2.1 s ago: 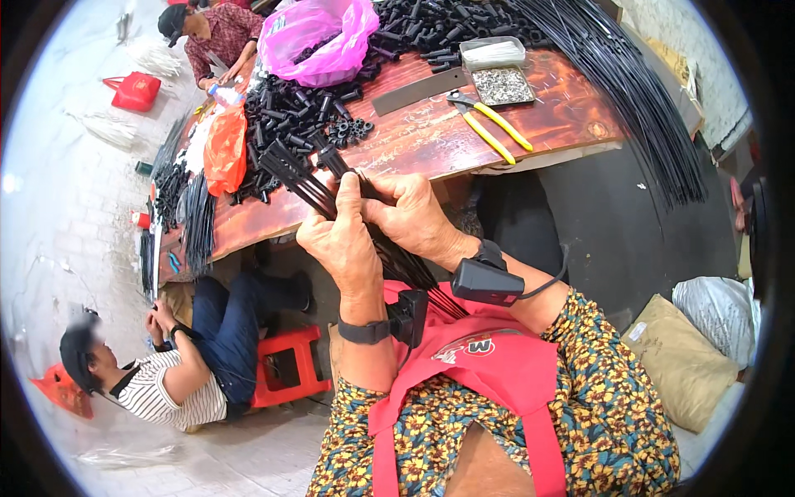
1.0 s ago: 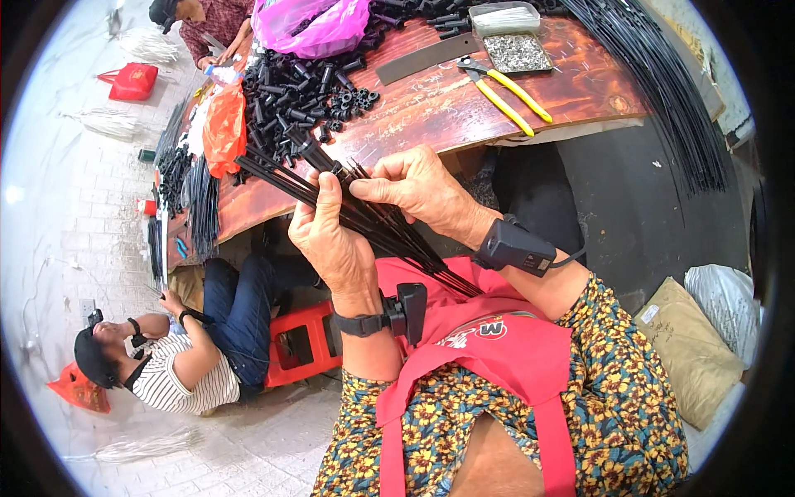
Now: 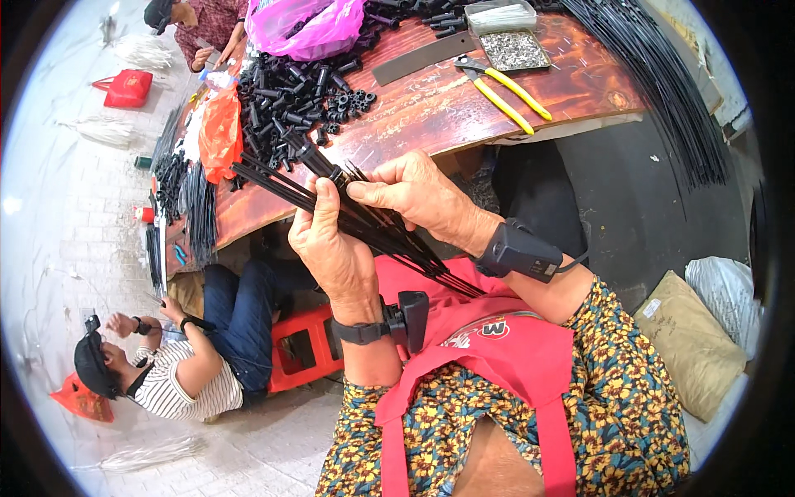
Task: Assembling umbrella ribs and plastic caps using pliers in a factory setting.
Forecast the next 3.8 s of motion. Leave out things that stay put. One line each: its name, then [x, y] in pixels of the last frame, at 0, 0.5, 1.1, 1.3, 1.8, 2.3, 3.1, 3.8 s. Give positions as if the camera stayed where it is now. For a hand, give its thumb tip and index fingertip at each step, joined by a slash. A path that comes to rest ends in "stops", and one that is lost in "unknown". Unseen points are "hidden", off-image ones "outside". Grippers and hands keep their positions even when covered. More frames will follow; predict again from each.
black umbrella rib assembly: [356, 217] [345, 216] stops
left hand: [323, 183]/[324, 172] [308, 167]/[315, 164] [301, 169]/[317, 163] [300, 169]/[311, 165] [295, 176]/[305, 169] [300, 172]/[304, 165] [299, 178]/[311, 167] [295, 183]/[315, 165]
right hand: [354, 188]/[359, 205] [339, 187]/[344, 202] [330, 190]/[342, 200] [335, 189]/[342, 196] [327, 192]/[335, 196] [332, 199]/[350, 196] [328, 194]/[343, 203] [329, 207]/[344, 205]

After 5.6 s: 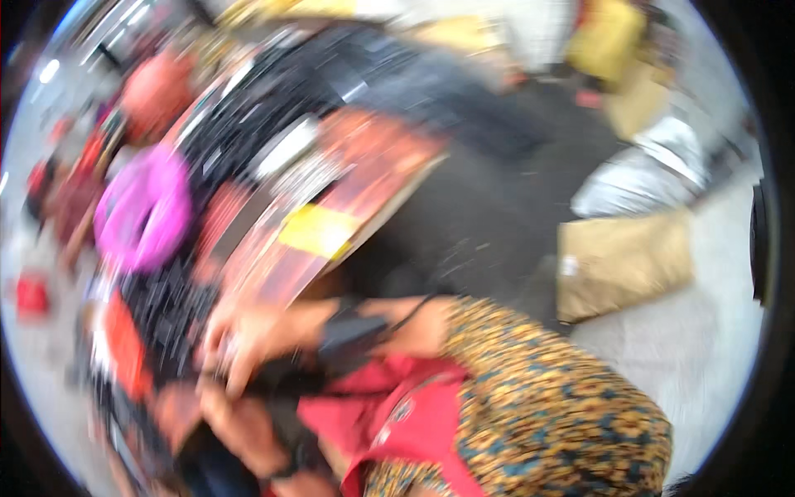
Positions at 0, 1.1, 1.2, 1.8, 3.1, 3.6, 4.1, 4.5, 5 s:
black umbrella rib assembly: [255, 376] [304, 378] [305, 378] [291, 381] hidden hidden [235, 364] [234, 362] [245, 385]
left hand: [217, 372]/[214, 351] [200, 366]/[221, 305] [201, 367]/[221, 305] [188, 363]/[214, 313] [212, 375]/[240, 325] [203, 383]/[250, 361] [209, 388]/[254, 368] [206, 380]/[253, 363] [198, 391]/[241, 372]
right hand: [245, 387]/[235, 366] [239, 362]/[240, 360] [238, 362]/[241, 361] [327, 330]/[320, 325] [547, 88]/[547, 81] [543, 53]/[535, 55] [517, 173]/[514, 172] [499, 208]/[498, 216] [454, 250]/[454, 257]

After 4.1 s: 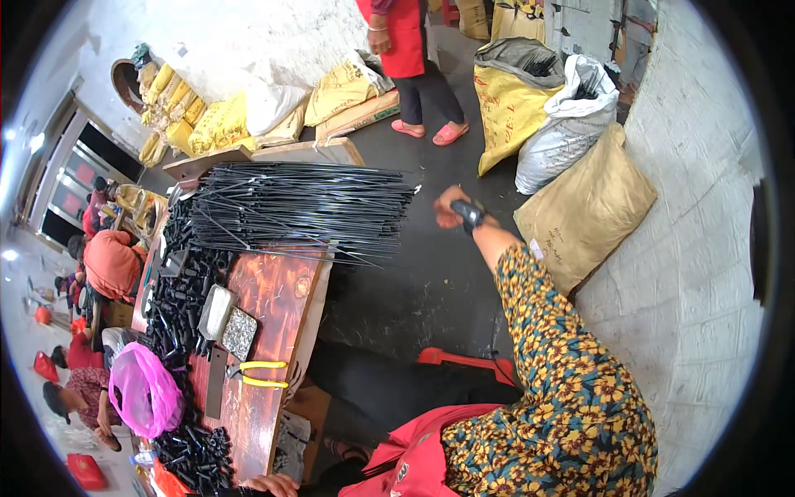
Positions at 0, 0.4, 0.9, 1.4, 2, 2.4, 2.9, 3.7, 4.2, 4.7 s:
black umbrella rib assembly: [248, 492] [248, 491] outside outside outside outside outside [265, 496] outside outside
left hand: outside/[263, 490] outside/[261, 487] outside/[259, 494] outside/[255, 495] outside outside outside/[235, 479] outside/[246, 469] stops
right hand: [426, 210]/[423, 210] [430, 249]/[434, 256] [402, 316]/[406, 320] [353, 401]/[351, 402] [340, 432]/[338, 435] [304, 439]/[308, 442] [256, 495]/[252, 483] [250, 484]/[261, 486] [255, 491]/outside [255, 487]/[263, 493]

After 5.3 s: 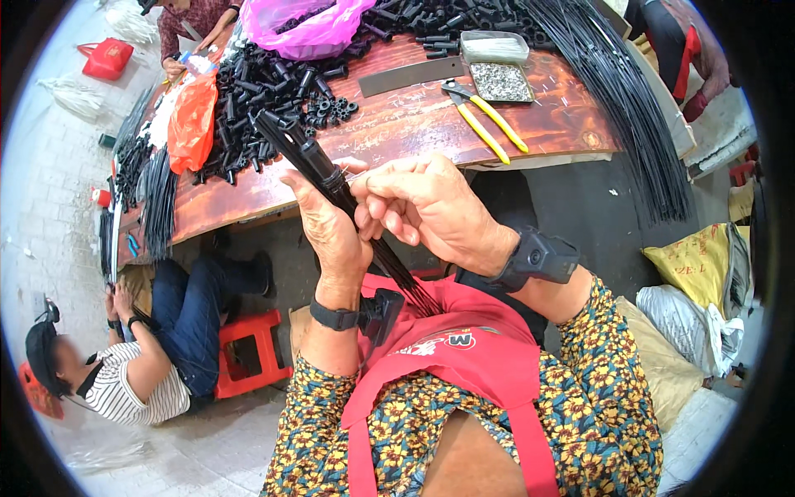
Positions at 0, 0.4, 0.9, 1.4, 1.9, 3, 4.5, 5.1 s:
black umbrella rib assembly: [347, 205] [334, 210] [342, 206] [357, 200] [375, 206] [393, 230] [372, 204] [367, 205]
yellow-handled pliers: [483, 119] [481, 120] [480, 137] [413, 187] [462, 220] [484, 244] [449, 197] [443, 208]
left hand: [279, 177]/[362, 165] [264, 189]/[341, 200] [273, 181]/[364, 168] [293, 170]/[385, 155] [384, 192]/[393, 155] [396, 213]/[401, 175] [316, 168]/[414, 167] [313, 171]/[408, 167]
right hand: [375, 178]/[367, 201] [476, 128]/[505, 124] [475, 159]/[461, 160] [433, 203]/[419, 155] [475, 249]/[453, 235] [473, 272]/[472, 273] [483, 211]/[466, 156] [464, 214]/[460, 189]

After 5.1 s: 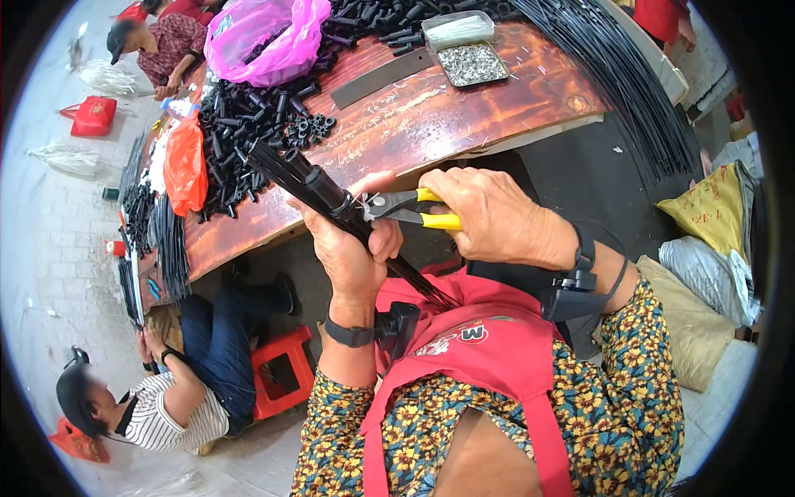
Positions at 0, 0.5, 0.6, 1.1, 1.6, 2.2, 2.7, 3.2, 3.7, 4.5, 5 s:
black umbrella rib assembly: [353, 221] [363, 217] [365, 214] [345, 225] [343, 222] [343, 224] [345, 221] [384, 240] [399, 238] [403, 231] [375, 226]
yellow-handled pliers: [430, 209] [433, 179] [432, 176] [425, 190] [405, 177] [400, 199] [412, 172] [460, 214] [466, 223] [444, 198] [532, 183]
left hand: [294, 200]/[387, 175] [303, 191]/[401, 169] [300, 189]/[400, 167] [270, 215]/[357, 154] [279, 214]/[361, 163] [284, 203]/[347, 170] [277, 219]/[347, 155] [371, 211]/[382, 248] [376, 203]/[367, 246] [392, 196]/[390, 242] [301, 196]/[372, 204]
right hand: [453, 210]/[443, 186] [469, 175]/[457, 153] [462, 171]/[452, 149] [450, 202]/[442, 179] [443, 179]/[399, 131] [415, 203]/[410, 167] [445, 163]/[419, 140] [476, 249]/[460, 223] [469, 260]/[453, 234] [474, 223]/[473, 186] [543, 207]/[531, 183]

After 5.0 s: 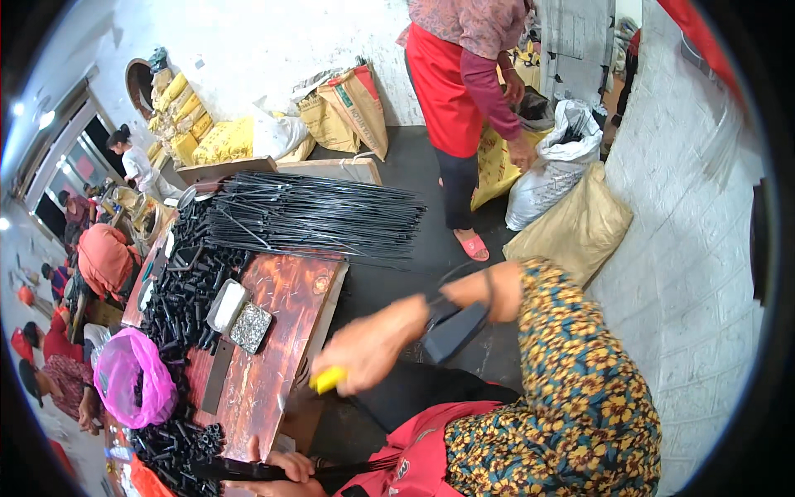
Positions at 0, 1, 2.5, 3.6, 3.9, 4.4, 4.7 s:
black umbrella rib assembly: [283, 473] [308, 467] [257, 479] [269, 478] [248, 464] [298, 475] [307, 474]
yellow-handled pliers: [325, 380] [397, 87] [419, 194] [462, 265] [437, 136] [468, 208] [568, 250]
left hand: [232, 486]/[271, 464] [217, 492]/[236, 444] [223, 495]/[244, 451] [219, 489]/[248, 448] [216, 477]/[242, 436] [210, 488]/[238, 439] [210, 489]/[232, 438]
right hand: [343, 387]/[328, 377] [395, 100]/[401, 104] [427, 197]/[435, 197] [460, 272]/[467, 269] [429, 136]/[434, 139] [455, 225]/[460, 231] [563, 257]/[567, 260]

